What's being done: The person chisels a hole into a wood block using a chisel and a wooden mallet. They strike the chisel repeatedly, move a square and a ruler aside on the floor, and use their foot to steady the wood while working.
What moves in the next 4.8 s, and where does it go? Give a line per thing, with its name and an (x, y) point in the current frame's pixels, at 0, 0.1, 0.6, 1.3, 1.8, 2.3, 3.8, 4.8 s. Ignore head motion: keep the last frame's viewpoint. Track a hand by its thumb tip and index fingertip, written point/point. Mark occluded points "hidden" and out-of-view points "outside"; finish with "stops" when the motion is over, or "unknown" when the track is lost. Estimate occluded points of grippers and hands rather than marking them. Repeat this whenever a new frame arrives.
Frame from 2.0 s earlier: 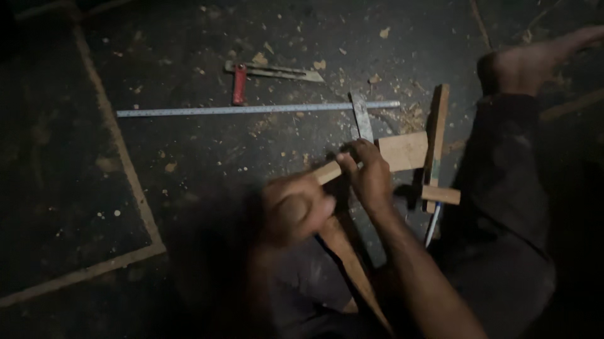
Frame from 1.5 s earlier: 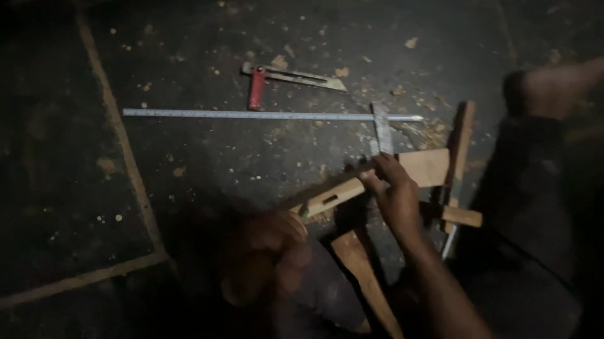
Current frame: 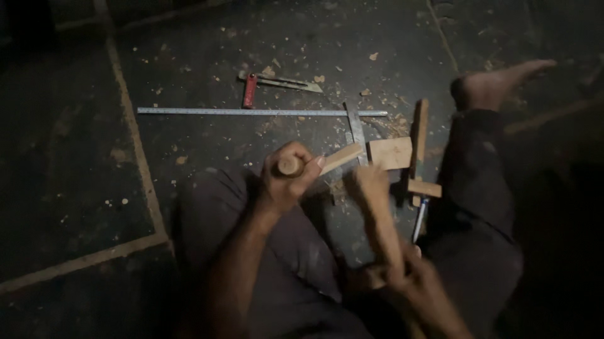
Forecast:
wooden mallet: (385, 235) (406, 211) (345, 145) (469, 119) (423, 113) (312, 152) (348, 244) (348, 244)
wood-handled chisel: (290, 169) (301, 172) (301, 161) (292, 163) (294, 166) hidden (303, 155) (256, 148)
tapered wood block with chiseled hole: (326, 164) (326, 164) (326, 164) (326, 164) (326, 164) hidden (327, 160) (306, 166)
left hand: (317, 162)/(308, 167) (325, 167)/(314, 169) (328, 160)/(323, 160) (319, 160)/(309, 166) (321, 160)/(312, 165) (313, 160)/(305, 157) (327, 150)/(317, 159) (282, 144)/(270, 152)
right hand: (386, 273)/(393, 238) (402, 262)/(419, 212) (391, 207)/(384, 155) (387, 211)/(395, 179) (394, 192)/(409, 158) (375, 198)/(342, 171) (341, 152)/(358, 132) (336, 156)/(356, 140)

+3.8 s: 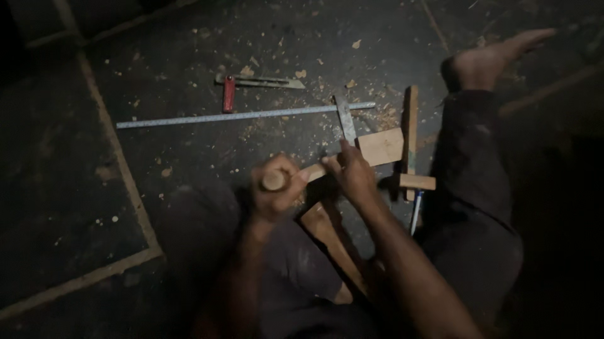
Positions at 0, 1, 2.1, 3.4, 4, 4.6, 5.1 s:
wooden mallet: (342, 254) (342, 254) (342, 254) (327, 195) (358, 208) (356, 207) (287, 206)
wood-handled chisel: (277, 180) (219, 182) (261, 183) hidden (265, 201) (247, 193) (255, 190)
tapered wood block with chiseled hole: (311, 172) (289, 179) (309, 174) hidden (297, 200) stops
left hand: (301, 172)/(292, 182) (246, 177)/(235, 186) (287, 186)/(281, 180) (312, 173)/(304, 170) (291, 186)/(284, 195) (277, 180)/(270, 188) (280, 183)/(273, 181)
right hand: (325, 162)/(343, 138) (320, 167)/(341, 146) (326, 166)/(345, 146) (363, 233)/(338, 199) (362, 250)/(375, 206) (354, 248)/(364, 203) (334, 232)/(289, 209)

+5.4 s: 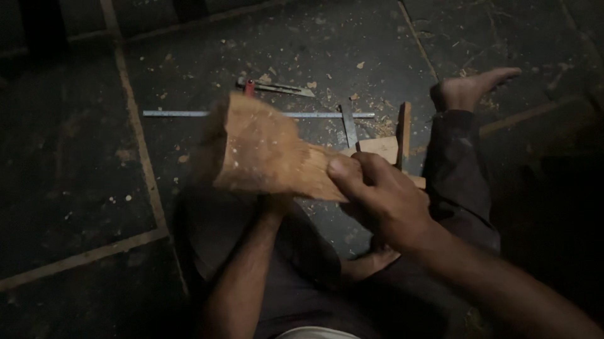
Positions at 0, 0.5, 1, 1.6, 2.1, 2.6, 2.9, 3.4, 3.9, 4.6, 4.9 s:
wooden mallet: (311, 169) (331, 160) (352, 247) (355, 274) stops
wood-handled chisel: (283, 164) (285, 166) (305, 138) (263, 155) (250, 155) (309, 178) (394, 200) (380, 204) (364, 209) (392, 199) (392, 210)
tapered wood block with chiseled hole: (336, 150) (336, 150) (336, 150) (312, 148) (295, 152) (295, 152) (321, 174) (323, 173) (325, 172) (332, 180) (310, 188)
left hand: (296, 163)/(289, 160) (307, 160)/(298, 153) (329, 139)/(324, 146) (290, 147)/(281, 148) (281, 145)/(267, 152) (327, 167)/(321, 159) (322, 192)/(310, 170) (331, 170)/(331, 167) (325, 180)/(329, 178) (290, 166)/(309, 167) (275, 179)/(277, 160)
right hand: (350, 177)/(356, 158) (370, 196)/(350, 155) (361, 276)/(359, 249) (341, 176)/(349, 142) (339, 181)/(340, 149) (322, 217)/(324, 196) (369, 214)/(372, 223) (287, 191)/(294, 187) (376, 231)/(379, 219) (384, 216)/(387, 228) (386, 227)/(381, 230)

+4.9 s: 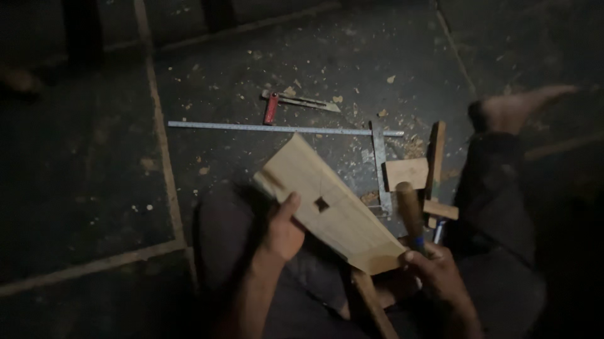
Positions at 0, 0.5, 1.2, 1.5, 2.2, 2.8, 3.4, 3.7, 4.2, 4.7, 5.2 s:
wood-handled chisel: (416, 235) (414, 233) (426, 234) (425, 226) (427, 220) (419, 219) (388, 247) (394, 242) (438, 207) (449, 202) (407, 206)
tapered wood block with chiseled hole: (330, 207) (315, 232) (322, 227) (321, 233) (324, 226) (351, 244) (346, 211) (338, 212) (345, 107) (321, 159) (333, 165)
left hand: (296, 196)/(300, 176) (288, 241)/(286, 211) (284, 221)/(294, 208) (284, 229)/(291, 214) (281, 236)/(281, 219) (343, 280)/(343, 260) (331, 205)/(313, 188) (327, 207)/(319, 193) (325, 136)/(323, 106) (311, 165)/(316, 158) (331, 162)/(318, 140)
right hand: (408, 253)/(402, 256) (403, 251)/(399, 243) (409, 250)/(407, 245) (409, 244)/(407, 235) (412, 236)/(410, 231) (411, 239)/(404, 239) (389, 262)/(385, 272) (390, 257)/(383, 262) (422, 220)/(416, 223) (433, 212)/(425, 214) (414, 221)/(396, 228)

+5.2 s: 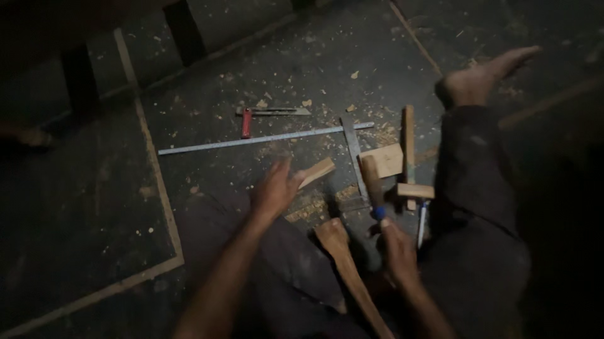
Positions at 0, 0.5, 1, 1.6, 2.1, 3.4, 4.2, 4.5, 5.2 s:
wooden mallet: (351, 279) (325, 260) (345, 273) (346, 280) (354, 279) (264, 232) (269, 229) (278, 217) (371, 222)
wood-handled chisel: (377, 207) (241, 172) (240, 185) (218, 188) (243, 187) hidden hidden hidden (300, 187)
tapered wood block with chiseled hole: (304, 177) (316, 183) stops
left hand: (301, 174)/(287, 156) (256, 177)/(259, 166) (259, 181)/(253, 178) (242, 182)/(235, 174) (267, 182)/(258, 186) (293, 208)/(292, 191) (302, 207)/(294, 191) (298, 208)/(289, 192) (319, 184)/(311, 184)
right hand: (384, 220)/(370, 230) (337, 253)/(342, 235) (357, 284)/(362, 265) (364, 289)/(369, 264) (356, 293)/(361, 262) (326, 229)/(300, 184) (325, 228)/(291, 198) (335, 228)/(304, 195) (387, 254)/(387, 224)

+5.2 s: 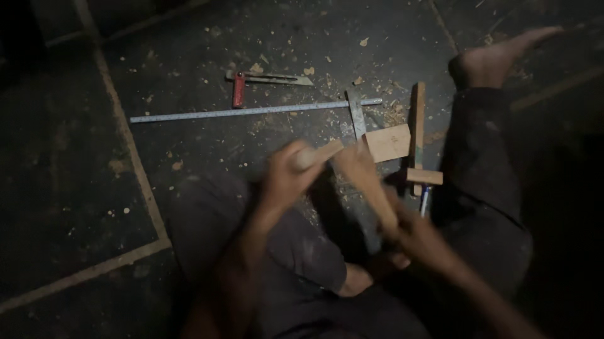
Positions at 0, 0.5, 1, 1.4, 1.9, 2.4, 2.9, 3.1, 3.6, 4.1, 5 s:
wooden mallet: (377, 200) (339, 175) (374, 181) (350, 252) (346, 248) (349, 256) (360, 270) (357, 271) (354, 262) (352, 248) (298, 171)
wood-handled chisel: (302, 160) (299, 170) (296, 180) (296, 170) (267, 191) (220, 188) (222, 183) (221, 174) (218, 154) (247, 163) hidden
left hand: (323, 158)/(314, 158) (289, 170)/(280, 174) (319, 176)/(313, 167) (319, 159)/(310, 161) (298, 180)/(284, 190) (267, 180)/(242, 175) (263, 178)/(234, 179) (258, 176)/(241, 175) (190, 160)/(216, 152) (253, 150)/(241, 144) (300, 151)/(293, 132)
right hand: (386, 228)/(386, 198) (356, 221)/(364, 157) (381, 216)/(393, 166) (352, 276)/(356, 241) (345, 268)/(353, 232) (352, 267)/(358, 242) (385, 273)/(391, 255) (380, 272)/(384, 254) (366, 269)/(366, 248) (360, 279)/(359, 245) (345, 214)/(324, 165)

